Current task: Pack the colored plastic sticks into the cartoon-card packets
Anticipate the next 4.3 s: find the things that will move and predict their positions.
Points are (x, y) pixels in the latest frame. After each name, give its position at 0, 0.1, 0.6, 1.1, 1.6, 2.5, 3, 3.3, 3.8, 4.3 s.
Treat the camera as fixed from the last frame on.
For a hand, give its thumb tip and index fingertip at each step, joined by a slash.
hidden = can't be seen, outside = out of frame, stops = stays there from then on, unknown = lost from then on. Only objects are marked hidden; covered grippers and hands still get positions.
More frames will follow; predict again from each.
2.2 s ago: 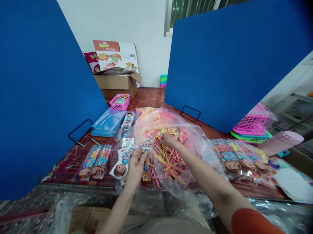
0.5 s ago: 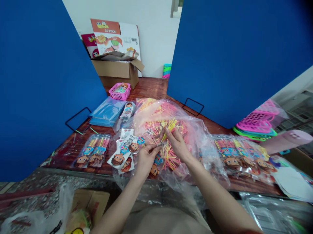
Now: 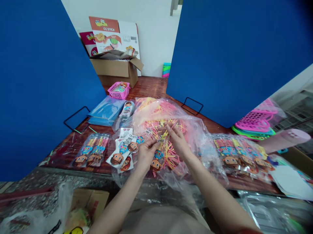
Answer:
cartoon-card packet: (158, 155) (160, 154) (164, 150) (166, 152) (165, 153) (164, 150) (159, 150) (99, 146) (96, 151) (96, 151)
cartoon-card packet: (138, 141) (138, 141) (138, 141) (138, 141) (138, 141) (138, 141) (138, 141) (138, 141) (143, 141) (144, 145)
bunch of colored plastic sticks: (165, 134) (164, 136) (166, 144) (168, 146) (166, 147) (165, 144) (160, 144) (101, 139) hidden hidden
left hand: (161, 143)/(161, 141) (163, 142)/(162, 140) (166, 141)/(165, 140) (170, 142)/(169, 142) (167, 142)/(166, 141) (170, 152)/(166, 151) (164, 148)/(160, 150) (107, 142)/(102, 144) (90, 147)/(82, 146) (146, 145)/(146, 146)
right hand: (167, 127)/(162, 127) (169, 126)/(163, 127) (178, 123)/(170, 124) (173, 129)/(179, 121) (168, 139)/(168, 140) (163, 144)/(165, 129) (163, 140)/(164, 130) (151, 143)/(151, 140) (146, 139)/(149, 130) (142, 150)/(145, 133)

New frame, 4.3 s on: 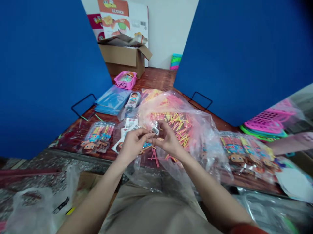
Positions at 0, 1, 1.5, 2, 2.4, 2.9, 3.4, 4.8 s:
cartoon-card packet: (151, 135) (149, 150) (149, 154) (154, 154) (156, 153) (156, 153) (155, 153) (163, 158)
bunch of colored plastic sticks: hidden hidden hidden (179, 127) (175, 130) (170, 133) (171, 133) (180, 126)
left hand: (154, 135)/(153, 135) (154, 136)/(149, 140) (156, 137)/(152, 140) (161, 138)/(159, 141) (163, 140)/(161, 141) (161, 139)/(159, 140) (161, 140)/(160, 141) (169, 142)/(167, 142)
right hand: (149, 139)/(153, 123) (177, 143)/(166, 139) (171, 138)/(167, 138) (176, 125)/(175, 132) (172, 132)/(173, 134) (165, 136)/(166, 136) (167, 134)/(170, 132) (178, 125)/(178, 122)

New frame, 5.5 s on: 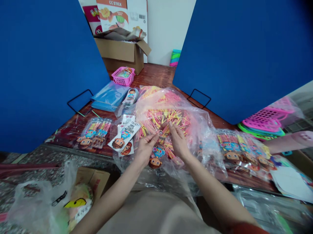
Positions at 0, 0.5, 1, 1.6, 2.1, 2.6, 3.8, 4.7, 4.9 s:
cartoon-card packet: (158, 151) (157, 152) (166, 147) (166, 147) (171, 140) (153, 143) (94, 133) stops
cartoon-card packet: (125, 135) (125, 135) (125, 135) (125, 135) (125, 135) (125, 135) (126, 132) (123, 127) (126, 129)
bunch of colored plastic sticks: (166, 131) (159, 145) (164, 142) (165, 143) (169, 135) (155, 137) hidden hidden hidden
left hand: (161, 136)/(162, 136) (160, 136)/(161, 138) (163, 133)/(160, 133) (162, 132)/(160, 133) (170, 143)/(165, 135) (157, 143)/(156, 142) (132, 130)/(125, 127) (126, 122)/(121, 119) (126, 122)/(127, 123)
right hand: (170, 125)/(163, 127) (180, 120)/(172, 120) (166, 133)/(164, 128) (167, 133)/(169, 134) (172, 125)/(175, 127) (162, 132)/(162, 124) (170, 126)/(161, 122) (174, 128)/(177, 132) (174, 122)/(180, 128)

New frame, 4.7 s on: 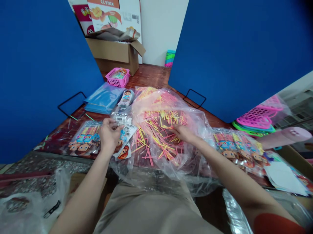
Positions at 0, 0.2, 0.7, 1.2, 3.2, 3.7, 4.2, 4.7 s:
cartoon-card packet: (119, 130) (123, 132) (141, 141) hidden (154, 154) (155, 153) (157, 153) (158, 151)
bunch of colored plastic sticks: hidden (174, 123) (168, 125) (172, 129) (172, 127) (175, 123) (176, 123) (168, 128)
left hand: (122, 125)/(116, 122) (122, 125)/(123, 126) (147, 132)/(141, 133) unknown
right hand: (171, 129)/(174, 133) (171, 123)/(177, 129) (167, 127)/(167, 130) (172, 122)/(170, 127) (174, 118)/(175, 122) (175, 116)/(174, 120) (176, 119)/(172, 125) (171, 120)/(165, 119)

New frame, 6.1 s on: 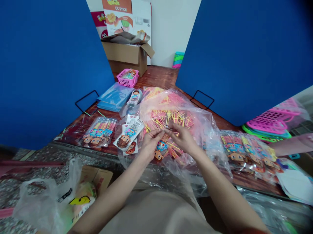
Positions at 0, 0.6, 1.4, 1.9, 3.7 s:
cartoon-card packet: (162, 146) (156, 143) (95, 132) (98, 132) (98, 132)
cartoon-card packet: (130, 133) (130, 133) (130, 133) (132, 133) (147, 144)
left hand: (166, 132)/(165, 131) (163, 138)/(161, 136) (115, 126)/(112, 123) (139, 125)/(137, 125) (152, 131)/(147, 135)
right hand: (166, 131)/(167, 131) (165, 128)/(166, 128) (138, 125)/(142, 121) (140, 123)/(144, 125) (169, 130)/(170, 125)

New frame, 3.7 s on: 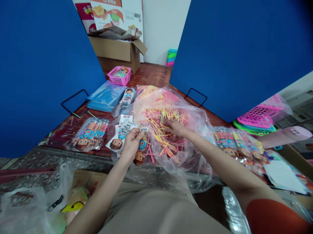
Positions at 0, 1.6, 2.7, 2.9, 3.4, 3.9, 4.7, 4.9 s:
cartoon-card packet: (141, 144) (140, 143) (155, 145) (155, 146) (157, 144) (158, 141) (157, 138) (157, 136)
bunch of colored plastic sticks: hidden (156, 121) (177, 111) (169, 116) (165, 122) (159, 134) (159, 133) (159, 131)
left hand: (146, 131)/(141, 135) (143, 130)/(141, 133) (160, 133)/(159, 134) (161, 134)/(160, 134) (161, 132)/(160, 132) (160, 129)/(159, 129) (164, 138)/(161, 136) (162, 136)/(159, 134)
right hand: (164, 129)/(165, 124) (156, 128)/(157, 126) (177, 109)/(173, 111) (168, 114)/(162, 118) (162, 120)/(160, 115) (163, 120)/(157, 121) (161, 123)/(164, 127) (160, 123)/(162, 123)

